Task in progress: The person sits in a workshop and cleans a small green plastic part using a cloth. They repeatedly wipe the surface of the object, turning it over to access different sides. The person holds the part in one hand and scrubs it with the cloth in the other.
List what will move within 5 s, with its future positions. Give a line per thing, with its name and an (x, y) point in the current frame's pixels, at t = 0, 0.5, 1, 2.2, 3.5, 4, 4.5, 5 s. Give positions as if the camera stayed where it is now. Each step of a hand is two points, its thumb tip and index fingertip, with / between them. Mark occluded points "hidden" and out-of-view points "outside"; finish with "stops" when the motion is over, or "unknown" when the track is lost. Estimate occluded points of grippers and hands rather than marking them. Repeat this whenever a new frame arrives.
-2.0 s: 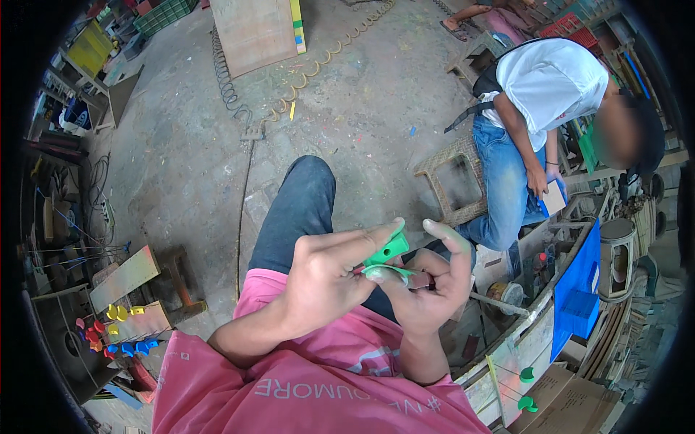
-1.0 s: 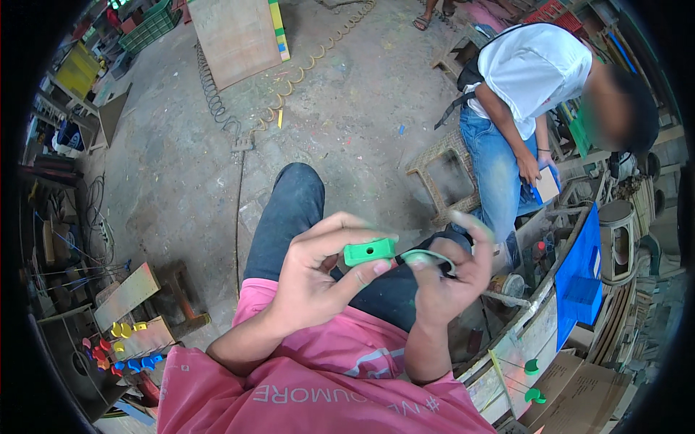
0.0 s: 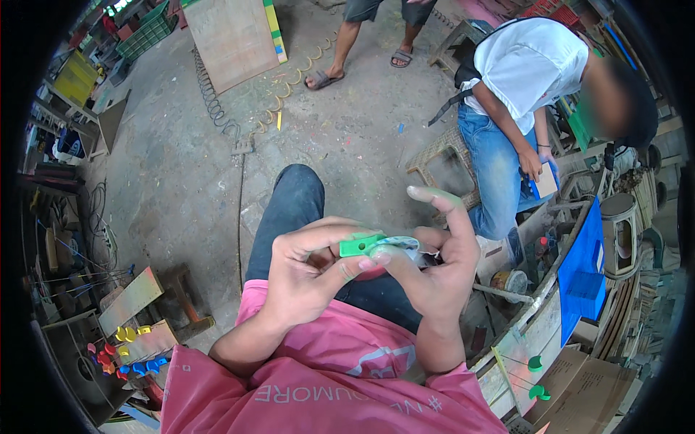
green crescent-shaped part: (362, 245) (370, 241) (355, 221) (371, 236) (384, 262) (381, 261) (388, 267) (389, 266)
small green-stained cloth: (399, 245) (426, 241) (373, 262) (407, 250) (428, 258) (413, 266) (410, 274) (430, 259)
left hand: (369, 262)/(373, 236) (367, 251)/(371, 231) (350, 228)/(360, 219) (373, 252)/(380, 242) (387, 278)/(399, 259) (389, 286)/(400, 240) (387, 292)/(396, 244) (393, 283)/(400, 251)
right hand: (375, 253)/(419, 195) (401, 244)/(435, 194) (364, 266)/(390, 221) (396, 252)/(428, 198) (415, 257)/(441, 216) (393, 269)/(426, 226) (390, 270)/(429, 222) (407, 257)/(444, 221)

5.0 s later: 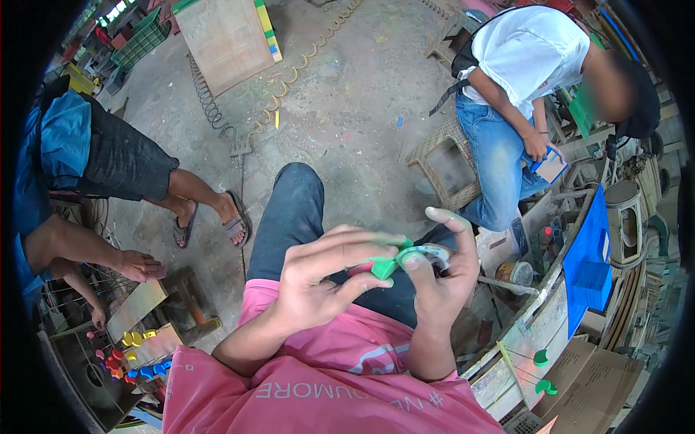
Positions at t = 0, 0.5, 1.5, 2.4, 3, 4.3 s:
green crescent-shaped part: (389, 261) (384, 250) (383, 255) (392, 257) (381, 220) (377, 151)
small green-stained cloth: (424, 254) (430, 252) (417, 267) (414, 243) (406, 190) (407, 134)
left hand: (385, 280)/(390, 247) (383, 274)/(377, 243) (376, 276)/(373, 229) (375, 277)/(367, 257) (325, 175)/(329, 174) (367, 176)/(344, 140)
right hand: (399, 253)/(437, 213) (409, 250)/(450, 212) (389, 270)/(421, 222) (397, 256)/(443, 208) (398, 196)/(410, 201) (389, 151)/(373, 137)

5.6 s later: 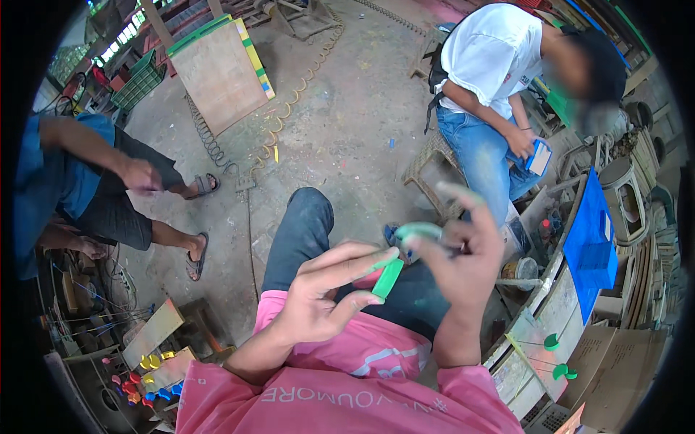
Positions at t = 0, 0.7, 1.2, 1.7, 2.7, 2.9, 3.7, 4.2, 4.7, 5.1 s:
green crescent-shaped part: (388, 279) (385, 276) (382, 260) (385, 274) (383, 264) (388, 265) (381, 263) (383, 257) (373, 262) (379, 272)
small green-stained cloth: (418, 232) (418, 225) (406, 273) (441, 227) (404, 246) (392, 276) (399, 268) (432, 251) (394, 277) (385, 280)
left hand: (373, 297)/(385, 251) (380, 294)/(374, 224) (374, 274)/(373, 230) (375, 284)/(383, 241) (379, 284)/(383, 242) (380, 283)/(385, 244) (375, 278)/(375, 233) (382, 280)/(385, 229) (372, 280)/(373, 234) (376, 292)/(381, 237)
right hand: (410, 239)/(443, 190) (406, 239)/(427, 199) (391, 256)/(430, 208) (423, 230)/(459, 193) (389, 261)/(427, 215) (385, 265)/(425, 218) (387, 261)/(426, 215) (407, 253)/(442, 213) (377, 277)/(409, 222) (379, 266)/(420, 214)

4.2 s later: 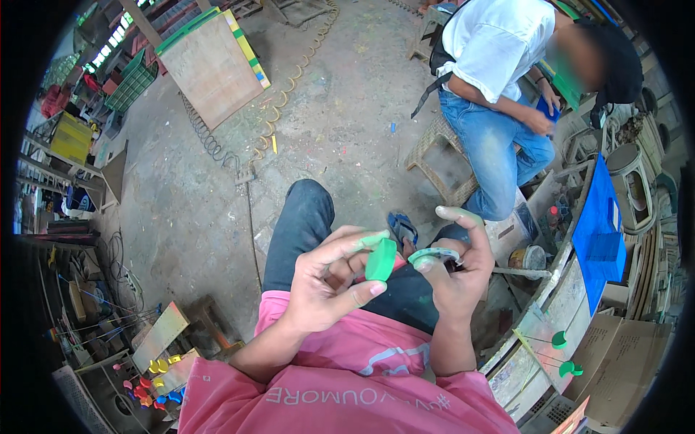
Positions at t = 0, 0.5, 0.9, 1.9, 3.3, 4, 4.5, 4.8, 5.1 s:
green crescent-shaped part: (381, 261) (370, 267) (376, 278) (385, 283) (381, 252) (380, 274) (384, 281) (375, 262) (380, 265)
small green-stained cloth: (434, 256) (394, 286) (384, 290) (466, 257) (425, 306) (408, 292) (414, 254) (410, 251) (405, 273)
left hand: (380, 289)/(381, 234) (370, 290)/(368, 240) (374, 302)/(377, 244) (381, 309)/(392, 254) (364, 270)/(368, 229) (373, 298)/(372, 243) (374, 305)/(383, 260) (364, 291)/(367, 239) (367, 289)/(373, 243)
right hand: (407, 259)/(445, 212) (375, 286)/(408, 225) (377, 274)/(420, 217) (418, 264)/(457, 211) (395, 271)/(406, 261) (386, 293)/(412, 232) (390, 266)/(406, 193) (387, 267)/(400, 202) (384, 281)/(408, 208)

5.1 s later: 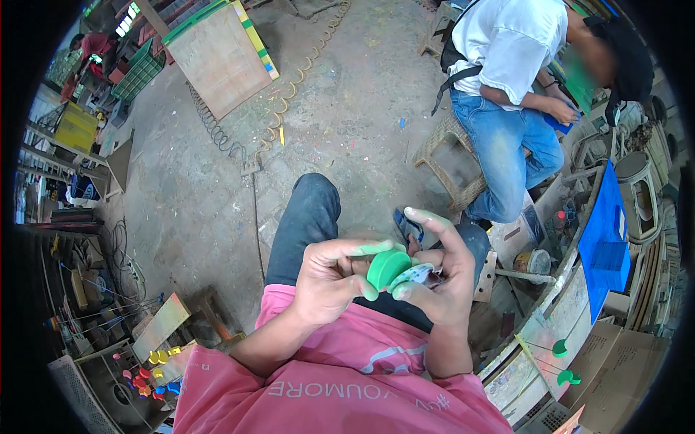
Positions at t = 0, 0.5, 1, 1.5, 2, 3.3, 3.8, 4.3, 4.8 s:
green crescent-shaped part: (388, 268) (399, 281) (396, 265) (404, 244) (445, 281) (429, 317) (424, 286) (437, 303) (437, 316)
small green-stained cloth: (413, 277) (439, 248) (426, 239) (481, 264) (482, 306) (452, 292) (463, 309) (478, 312) (463, 309)
left hand: (373, 292)/(382, 245) (387, 305)/(395, 262) (379, 289)/(394, 232) (381, 268)/(391, 213) (428, 278)/(436, 263) (413, 332)/(440, 289) (411, 310)/(422, 258) (421, 324)/(443, 273) (417, 335)/(446, 294)
right hand: (391, 285)/(419, 210) (406, 262)/(439, 188) (412, 247)/(436, 189) (461, 266)/(468, 226) (435, 297)/(462, 276) (435, 295)/(477, 244) (438, 296)/(478, 263) (446, 303)/(494, 267) (441, 299)/(491, 264)

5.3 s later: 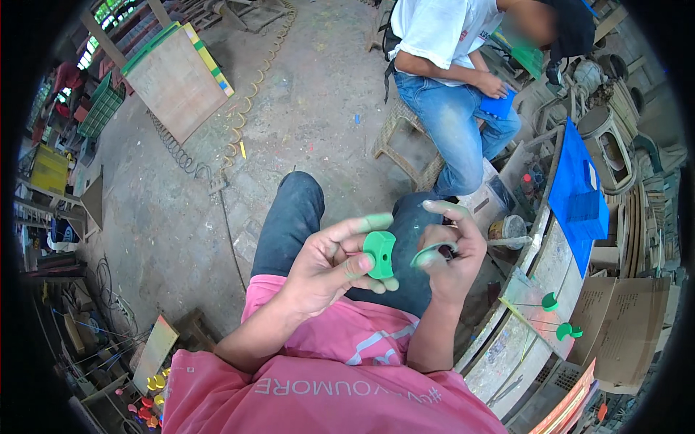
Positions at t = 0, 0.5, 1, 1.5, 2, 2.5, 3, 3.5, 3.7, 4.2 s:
green crescent-shaped part: (379, 255) (383, 261) (386, 253) (347, 176) outside hidden hidden hidden hidden hidden
small green-stained cloth: (433, 253) (408, 260) (425, 262) (403, 167) outside hidden hidden hidden hidden hidden
left hand: (367, 254)/(385, 223) (372, 259)/(388, 228) (366, 255)/(398, 236) (330, 162)/(369, 171) outside unknown
right hand: (410, 255)/(429, 206) (387, 253)/(436, 211) (380, 270)/(388, 231) (368, 183)/(375, 164) outside unknown

